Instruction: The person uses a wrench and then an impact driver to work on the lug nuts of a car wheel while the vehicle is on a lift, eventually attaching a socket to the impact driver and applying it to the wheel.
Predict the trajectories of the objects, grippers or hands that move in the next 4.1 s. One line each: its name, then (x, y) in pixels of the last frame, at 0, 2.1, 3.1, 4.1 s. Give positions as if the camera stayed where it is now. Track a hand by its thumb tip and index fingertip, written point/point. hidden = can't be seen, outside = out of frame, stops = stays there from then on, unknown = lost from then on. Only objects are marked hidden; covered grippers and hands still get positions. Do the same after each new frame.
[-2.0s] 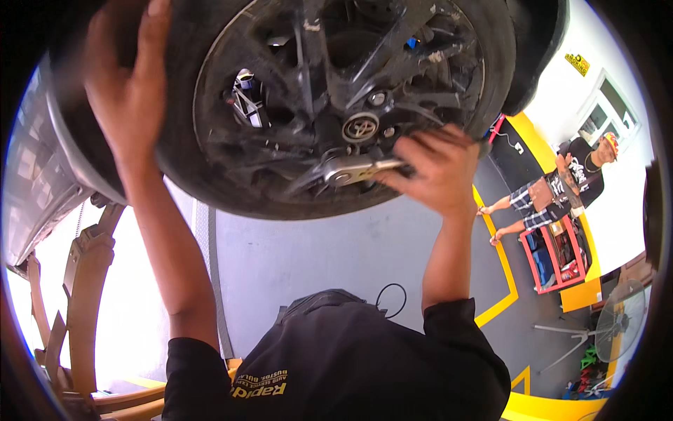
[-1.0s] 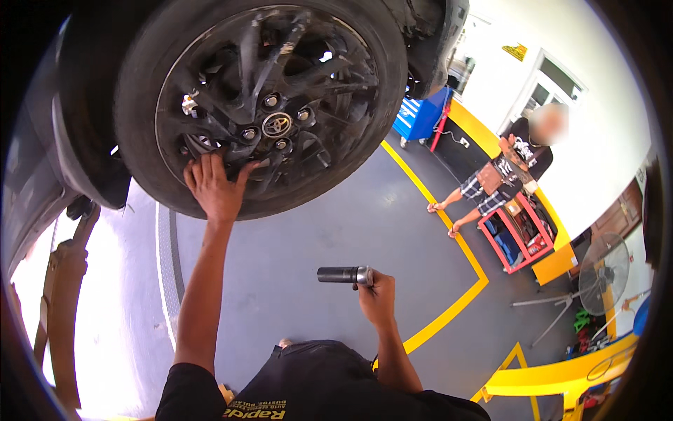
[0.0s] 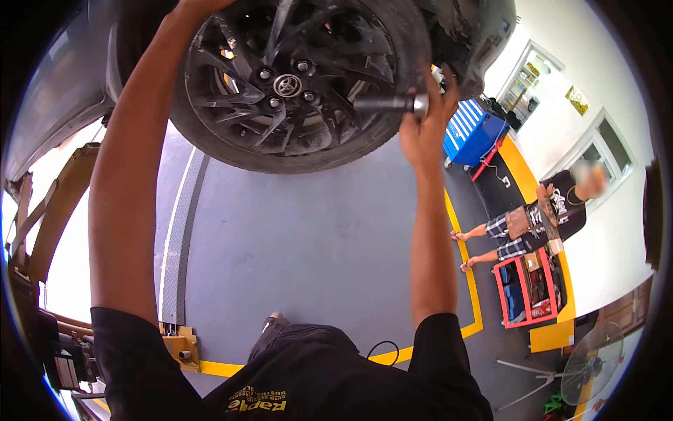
black car wheel: (289, 72) (282, 80) stops
chrome ratchet wrench: (429, 103) hidden (430, 48) (411, 49)
black deep socket: (381, 104) hidden (450, 69) (430, 65)
left hand: outside (214, 33)/(206, 6) (218, 57)/(214, 46) (222, 56)/(220, 45)
right hand: (413, 103)/(422, 62) (419, 44)/(427, 61) (416, 40)/(432, 47) (403, 45)/(426, 40)

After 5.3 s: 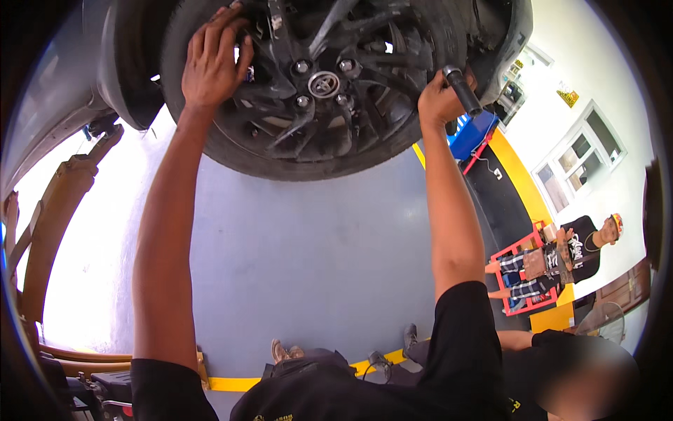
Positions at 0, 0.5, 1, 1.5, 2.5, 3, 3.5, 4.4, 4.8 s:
black car wheel: (319, 76) (307, 72) (322, 52) (340, 50) (326, 70) (322, 70) stops
chrome ratchet wrench: (450, 74) hidden hidden hidden (369, 254) (363, 227) (272, 223) (236, 125) (248, 146)
black deep socket: (466, 96) hidden hidden hidden (392, 230) (356, 204) (282, 190) hidden hidden
left hand: (250, 36)/(251, 18) (252, 40)/(247, 27) outside outside (289, 167)/(261, 145) (365, 226)/(355, 208) (263, 190)/(272, 191) (245, 122)/(243, 86) (260, 142)/(251, 107)
right hand: (441, 69)/(462, 70) (434, 68)/(450, 70) (445, 66)/(460, 72) (440, 78)/(456, 84) (365, 223)/(368, 238) (342, 232)/(344, 224) (372, 81)/(386, 53) (391, 71)/(419, 68) (394, 63)/(411, 54)

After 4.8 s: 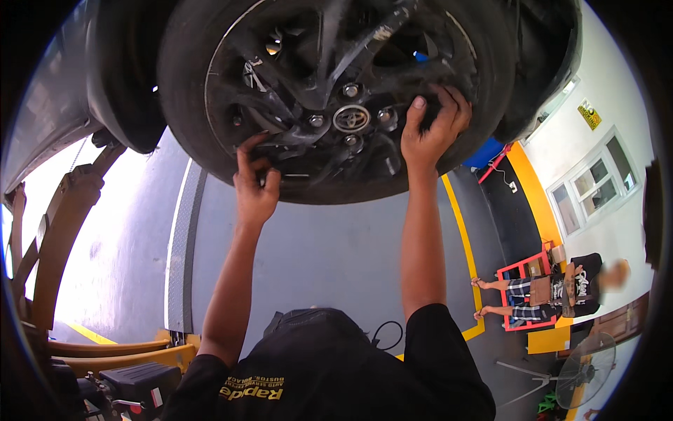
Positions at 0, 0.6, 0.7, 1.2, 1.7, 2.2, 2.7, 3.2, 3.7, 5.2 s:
chrome ratchet wrench: (259, 177) (304, 303) (312, 307) (370, 330) (448, 334) (450, 296) (388, 341) outside outside (484, 341)
black deep socket: hidden (313, 266) (317, 269) (354, 298) (430, 313) (427, 280) (335, 383) outside outside (424, 323)
left hand: (271, 173)/(262, 135) (293, 263)/(301, 262) (299, 272)/(306, 266) (347, 303)/(350, 290) (424, 302)/(422, 302) (415, 268)/(418, 269) (339, 374)/(334, 373) outside outside (431, 323)/(425, 315)
right hand: (418, 99)/(437, 89) (310, 280)/(335, 253) (311, 286)/(334, 262) (347, 324)/(367, 292) (430, 335)/(438, 302) (441, 292)/(433, 281) (385, 345)/(368, 344) outside outside (487, 327)/(487, 313)

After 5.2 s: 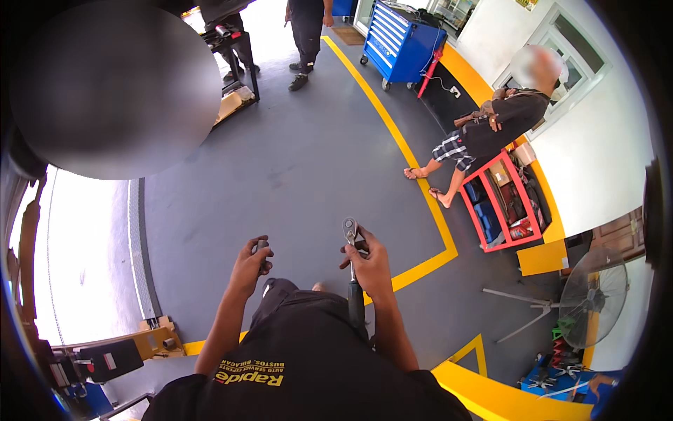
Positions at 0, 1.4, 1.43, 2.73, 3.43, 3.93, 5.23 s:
chrome ratchet wrench: (353, 268) (383, 38) (382, 36) (411, 23) hidden hidden hidden
black deep socket: (260, 247) hidden hidden (337, 20) (332, 25) (360, 66) (343, 392)
left hand: (266, 247)/(266, 238) (299, 112)/(296, 116) (298, 114)/(298, 118) (340, 17)/(336, 22) (335, 22)/(324, 28) (362, 60)/(354, 73) (461, 400)/(459, 407)
right hand: (350, 247)/(353, 227) (381, 33)/(382, 32) (381, 31)/(381, 30) (408, 21)/(410, 22) (334, 22)/(326, 21) (360, 63)/(352, 66) (342, 398)/(342, 409)

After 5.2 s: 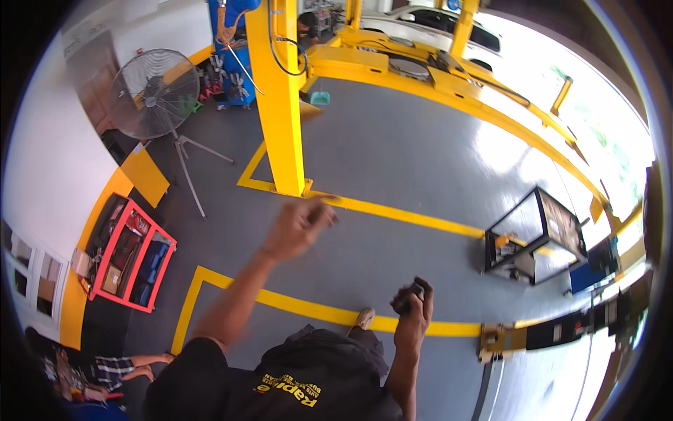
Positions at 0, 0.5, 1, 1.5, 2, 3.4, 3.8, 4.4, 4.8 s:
black deep socket: (407, 298) (415, 183) (249, 120) (311, 115) (444, 252) hidden hidden hidden hidden
orange air blow gun: (226, 35) (226, 35) (222, 39) (337, 139) (453, 264) (590, 269) (609, 278) (611, 271) (614, 272)
blue air hose with coupler: hidden outside (216, 5) (257, 95) (380, 201) (544, 232) (577, 235) (603, 257) (609, 264)
left hand: (331, 214)/(336, 203) outside (201, 5)/outside (287, 125)/(297, 114) (434, 237)/(432, 237) (553, 229)/(551, 234) (584, 233)/(582, 237) (609, 255)/(606, 258) (614, 262)/(612, 265)
right hand: (413, 293)/(418, 280) (401, 188)/(400, 179) (232, 94)/(227, 105) (315, 105)/(309, 101) (456, 235)/(434, 248) (592, 257)/(591, 259) (611, 267)/(609, 270) stops

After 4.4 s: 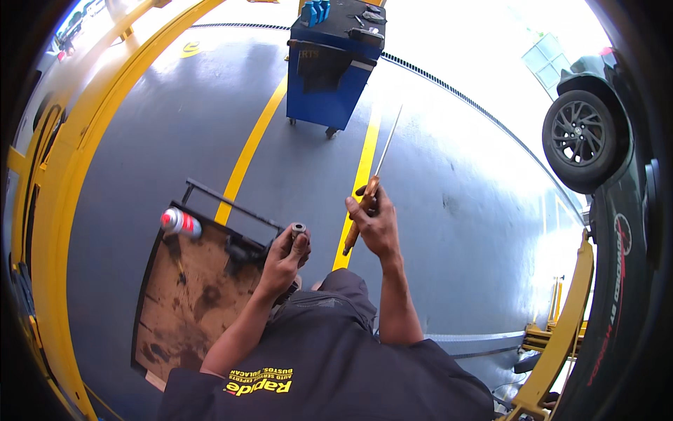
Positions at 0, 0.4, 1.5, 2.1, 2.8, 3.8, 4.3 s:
orange air blow gun: (369, 194) (382, 106) (344, 16) (347, 17) (347, 17) (347, 17) hidden
blue air hose with coupler: (294, 240) (345, 134) (363, 43) (381, 60) (381, 78) (385, 76) (387, 46)
gray pneumatic impact driver: (365, 37) (365, 37) (365, 37) (366, 37) outside outside outside
left hand: (304, 234)/(308, 243) (354, 115)/(357, 127) (367, 29)/(370, 37) (381, 38)/(378, 43) (384, 48)/(376, 46) (391, 43)/(383, 48) (383, 17)/(377, 26)
right hand: (348, 197)/(361, 195) (370, 104)/(377, 106) (341, 23)/(343, 18) (377, 44)/(361, 32) (375, 6)/(367, 10) (380, 11)/(369, 12) outside

